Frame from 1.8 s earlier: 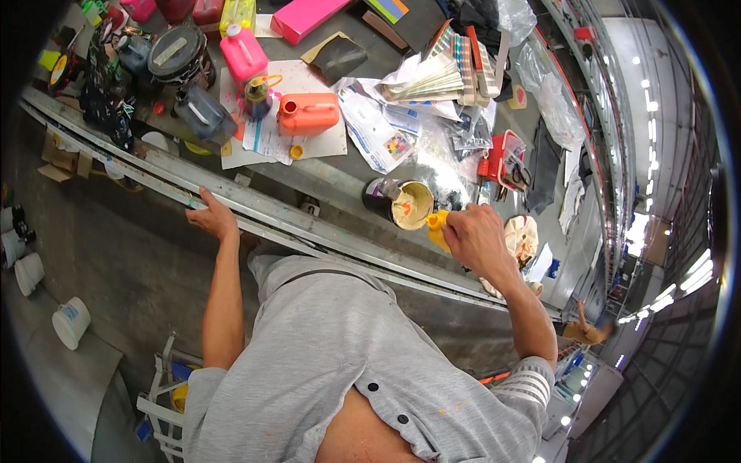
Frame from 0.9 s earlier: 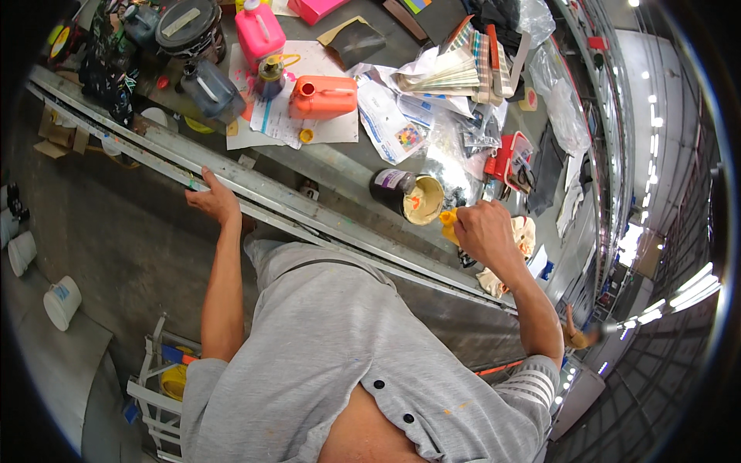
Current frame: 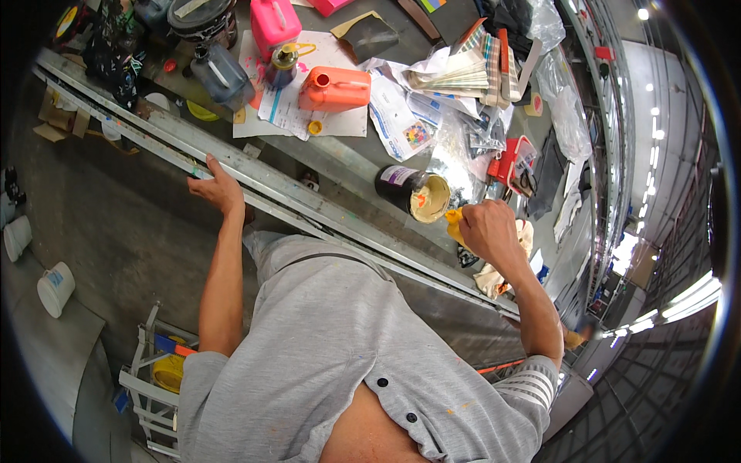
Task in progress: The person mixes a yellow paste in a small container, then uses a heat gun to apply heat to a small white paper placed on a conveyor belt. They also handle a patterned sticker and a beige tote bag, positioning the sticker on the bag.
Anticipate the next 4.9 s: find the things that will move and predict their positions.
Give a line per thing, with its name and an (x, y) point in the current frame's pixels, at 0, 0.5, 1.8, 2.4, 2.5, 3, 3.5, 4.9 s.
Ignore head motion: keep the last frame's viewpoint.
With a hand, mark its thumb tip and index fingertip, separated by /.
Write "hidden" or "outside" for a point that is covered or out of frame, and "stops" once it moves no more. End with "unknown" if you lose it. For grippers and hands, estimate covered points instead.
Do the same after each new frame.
yellow plastic jug: (457, 228) (457, 228) (458, 230) (459, 232) (459, 232) (464, 237) (472, 250) (337, 37)
right hand: (466, 219)/(475, 225) (465, 216)/(473, 221) (466, 213)/(471, 218) (466, 213)/(472, 218) (466, 213)/(472, 218) (470, 216)/(476, 221) (500, 247)/(500, 250) (409, 51)/(404, 47)

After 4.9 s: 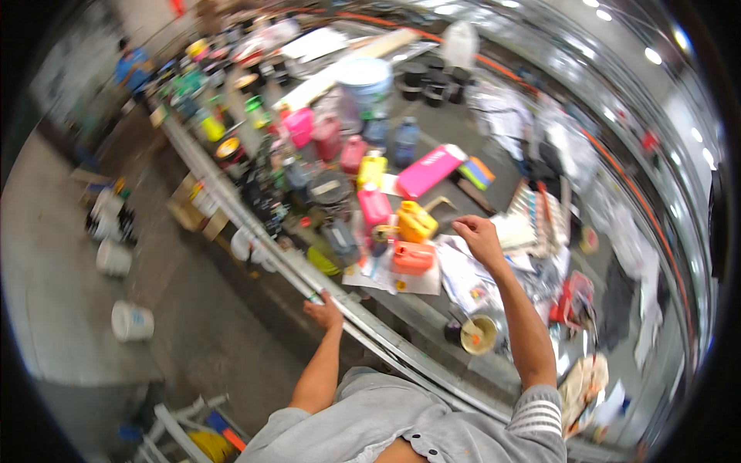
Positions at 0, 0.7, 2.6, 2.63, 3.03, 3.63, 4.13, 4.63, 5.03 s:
mixing spatula with dark handle: (463, 319) (481, 309) (516, 322) (512, 324) (496, 324) (509, 339) (493, 336) (516, 332) (513, 331)
left hand: (325, 289)/(305, 299) (339, 324)/(333, 321) (469, 353)/(471, 316) (469, 353)/(472, 317) (467, 356)/(471, 320) (464, 355)/(470, 317) stops
right hand: (458, 228)/(457, 226) (473, 311)/(479, 302) (511, 308)/(507, 319) (504, 311)/(499, 320) (486, 316)/(486, 324) (502, 325)/(501, 336) (492, 323)/(491, 331) (505, 324)/(504, 330) (501, 322)/(500, 332)

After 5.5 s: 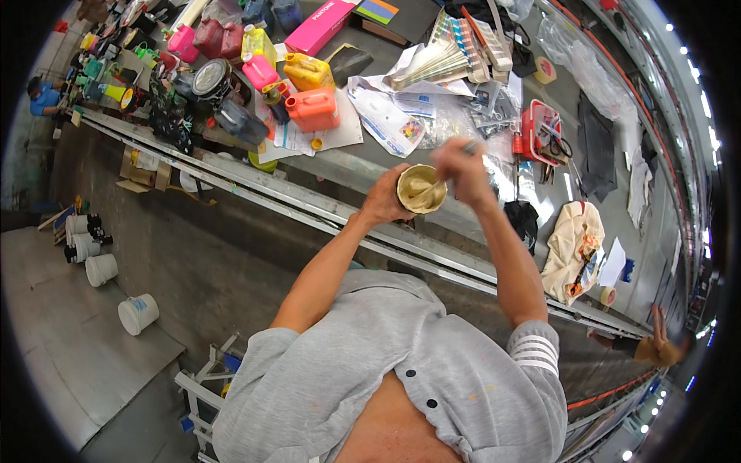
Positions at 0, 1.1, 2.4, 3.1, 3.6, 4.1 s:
small black container of yellow paste: (420, 190) (395, 186) (414, 192) (417, 191) (413, 192) (421, 197)
mixing spatula with dark handle: (447, 175) (429, 160) (444, 182) (455, 161) (425, 191) (452, 164)
right hand: (438, 147)/(442, 159) (404, 154)/(412, 163) (429, 179)/(435, 186) (434, 154)/(438, 162) (417, 177)/(420, 185) (435, 142)/(438, 156)

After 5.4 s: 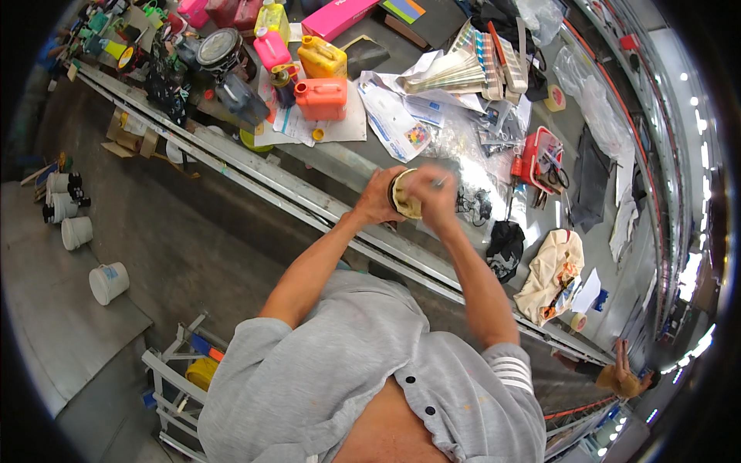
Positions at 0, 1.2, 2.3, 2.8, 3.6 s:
mixing spatula with dark handle: (430, 186) (413, 208) (429, 181) (433, 161) (449, 165)
left hand: (405, 217)/(405, 171) (405, 216)/(383, 167) (397, 212)/(394, 166) (397, 212)/(395, 168) (405, 207)/(385, 163)
right hand: (425, 171)/(429, 178) (399, 200)/(401, 204) (420, 170)/(422, 175) (411, 149)/(414, 158) (444, 154)/(444, 160)

